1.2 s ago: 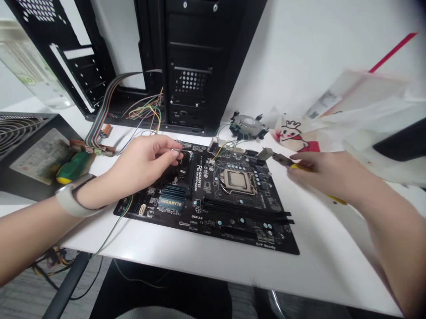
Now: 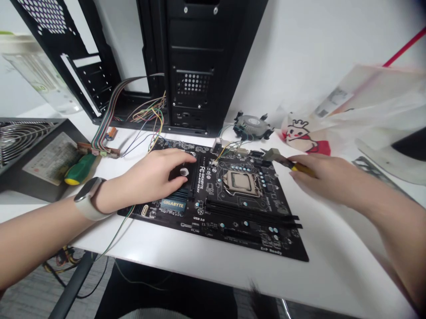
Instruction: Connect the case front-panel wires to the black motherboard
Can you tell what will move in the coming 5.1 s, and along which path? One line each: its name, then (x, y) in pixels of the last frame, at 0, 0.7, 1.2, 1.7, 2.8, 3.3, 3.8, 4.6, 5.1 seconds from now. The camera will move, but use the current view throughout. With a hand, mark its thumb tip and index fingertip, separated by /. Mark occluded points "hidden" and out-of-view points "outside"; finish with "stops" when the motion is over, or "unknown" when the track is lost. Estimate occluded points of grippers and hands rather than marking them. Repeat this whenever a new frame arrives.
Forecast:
yellow-handled pliers: (292, 165) (292, 164) (308, 173) stops
metal CPU socket retention bracket with lever: (242, 183) (242, 183) (242, 183) (239, 180) (240, 182) (241, 182) (244, 184) (275, 185) (275, 186)
right hand: (292, 169)/(288, 171) (291, 171)/(288, 170) (270, 190)/(258, 193) (227, 218)/(228, 199) (232, 220)/(227, 202) (247, 211)/(232, 196) (276, 178)/(271, 189) (278, 195)/(267, 155) (291, 196)/(274, 163)

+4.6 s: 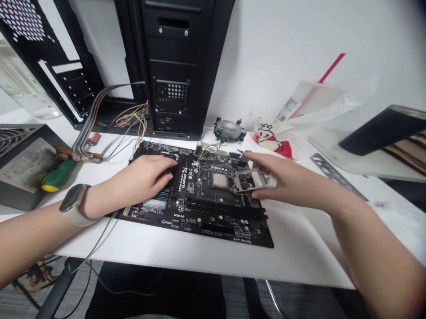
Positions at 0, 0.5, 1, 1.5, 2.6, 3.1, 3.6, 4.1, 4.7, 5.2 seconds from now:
metal CPU socket retention bracket with lever: (249, 181) (248, 182) (248, 182) (247, 182) (244, 181) (244, 180) (244, 180) (245, 176) (240, 175) (227, 176)
right hand: (251, 190)/(241, 155) (258, 189)/(247, 162) (255, 176)/(246, 170) (245, 177)/(246, 181) (246, 179)/(245, 179) (246, 177)/(244, 177) (247, 173)/(240, 168) (244, 190)/(231, 162) (239, 202)/(226, 154) (236, 198)/(220, 171)

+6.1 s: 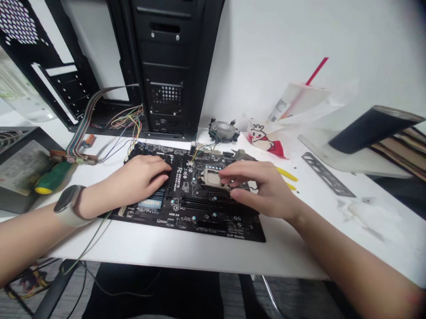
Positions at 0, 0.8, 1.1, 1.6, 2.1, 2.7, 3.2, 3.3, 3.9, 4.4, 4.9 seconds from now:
metal CPU socket retention bracket with lever: (215, 178) (212, 179) (212, 179) (212, 178) (211, 177) (211, 175) (210, 177) (209, 178) (210, 178) (223, 174) (212, 178)
right hand: (226, 188)/(218, 179) (236, 175)/(224, 171) (227, 191)/(221, 186) (232, 192)/(222, 187) (232, 190)/(220, 182) (224, 189)/(213, 179) (218, 187)/(209, 180) (214, 186)/(204, 179) (223, 180)/(219, 186) (230, 187)/(244, 197) (224, 184)/(225, 189)

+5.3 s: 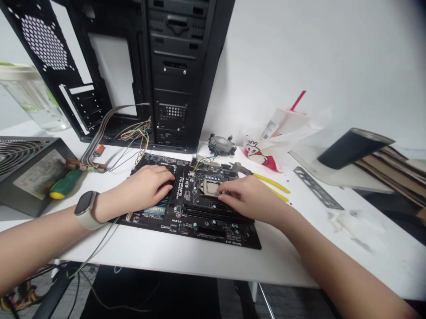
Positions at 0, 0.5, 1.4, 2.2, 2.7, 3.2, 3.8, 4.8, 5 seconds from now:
right hand: (221, 194)/(218, 197) (227, 195)/(230, 200) (235, 201)/(224, 200) (229, 204)/(221, 200) (216, 210)/(224, 202) (221, 202)/(228, 205) (221, 178)/(221, 186) (213, 191)/(204, 192) (212, 194)/(200, 188)

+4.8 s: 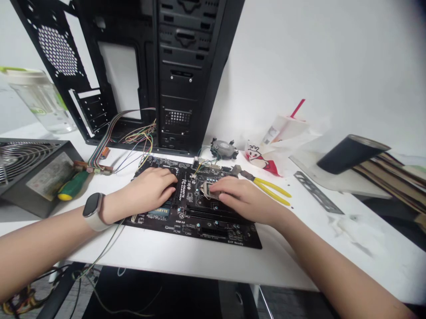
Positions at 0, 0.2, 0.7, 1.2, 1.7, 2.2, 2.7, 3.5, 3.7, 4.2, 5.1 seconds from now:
metal CPU socket retention bracket with lever: (212, 190) (211, 190) (211, 190) (211, 191) (214, 190) (213, 191) (213, 191) (226, 189) (216, 190) (213, 191) (213, 191)
right hand: (218, 194)/(208, 195) (216, 198)/(204, 192) (208, 204)/(198, 181) (207, 206)/(198, 179) (209, 201)/(200, 174) (212, 197)/(197, 178) (212, 196)/(197, 178) (220, 194)/(208, 183) (214, 195)/(202, 183) (209, 198)/(201, 192) (210, 197)/(209, 197)

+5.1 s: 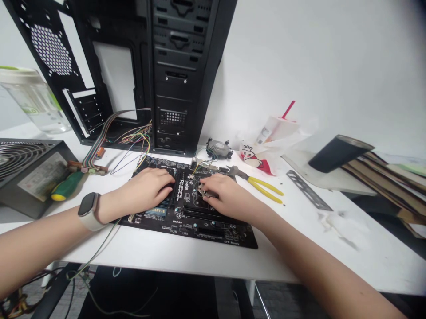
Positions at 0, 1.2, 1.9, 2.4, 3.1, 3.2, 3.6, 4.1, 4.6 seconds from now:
metal CPU socket retention bracket with lever: (208, 191) (212, 192) (215, 192) (228, 188) (239, 197) (236, 195) (227, 190) (216, 192) (213, 194)
right hand: (205, 196)/(204, 197) (212, 198)/(207, 197) (209, 205)/(209, 192) (225, 176)/(231, 183) (231, 182)/(231, 184) (232, 178)/(230, 181) (223, 181)/(215, 174) (212, 197)/(209, 191) (211, 208)/(203, 195)

